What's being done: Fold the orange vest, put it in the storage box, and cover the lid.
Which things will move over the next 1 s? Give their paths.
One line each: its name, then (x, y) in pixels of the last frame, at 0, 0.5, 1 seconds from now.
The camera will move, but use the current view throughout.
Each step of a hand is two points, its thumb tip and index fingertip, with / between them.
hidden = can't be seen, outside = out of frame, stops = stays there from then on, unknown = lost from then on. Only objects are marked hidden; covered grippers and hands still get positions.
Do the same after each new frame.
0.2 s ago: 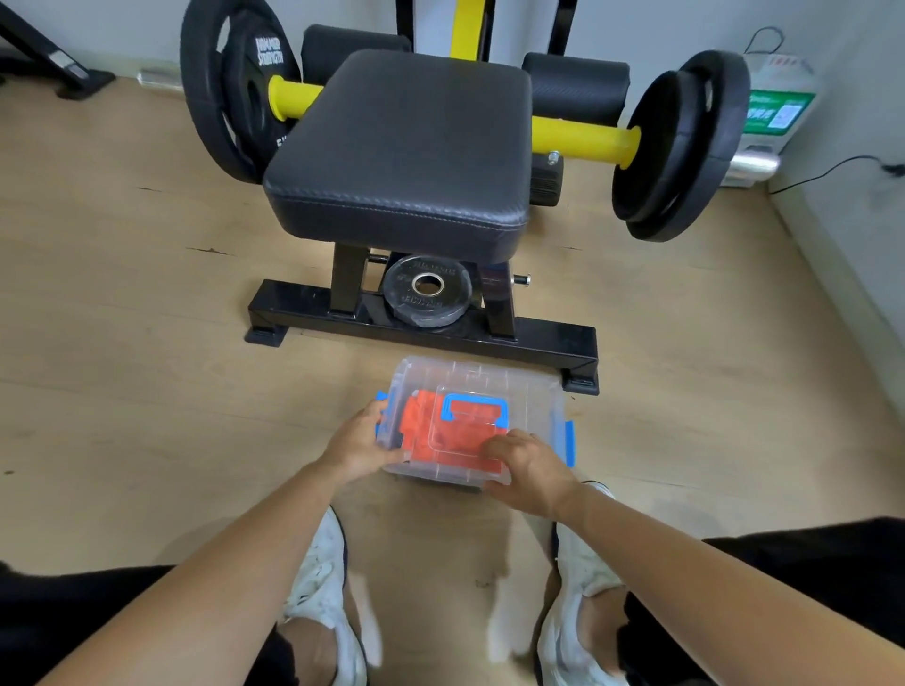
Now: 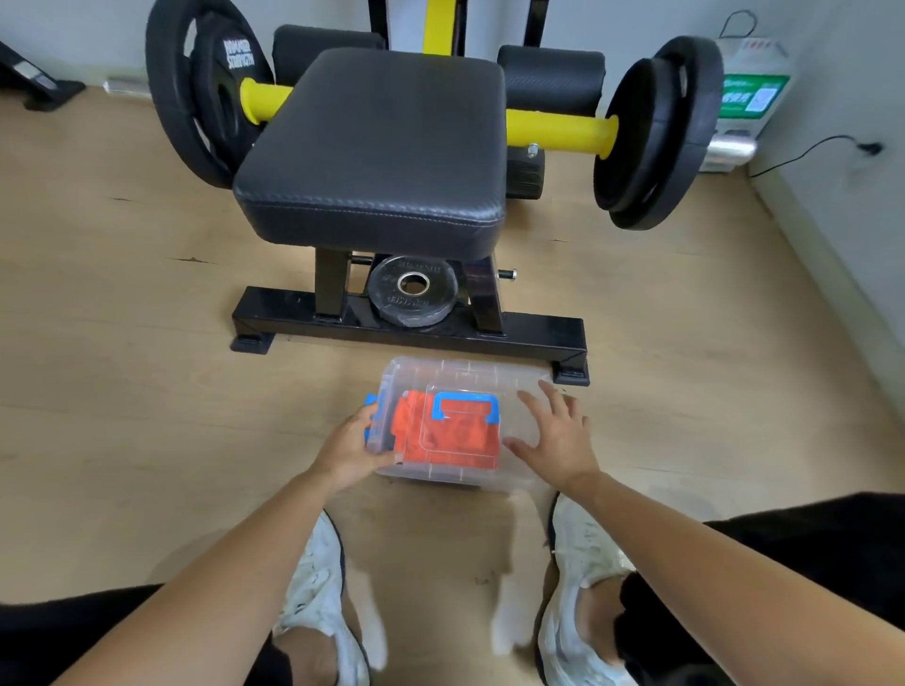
left hand: (405, 458)/(378, 403) (394, 443)/(351, 403) (389, 435)/(377, 407)
right hand: (506, 438)/(522, 395) (524, 441)/(544, 397) (519, 431)/(540, 391)

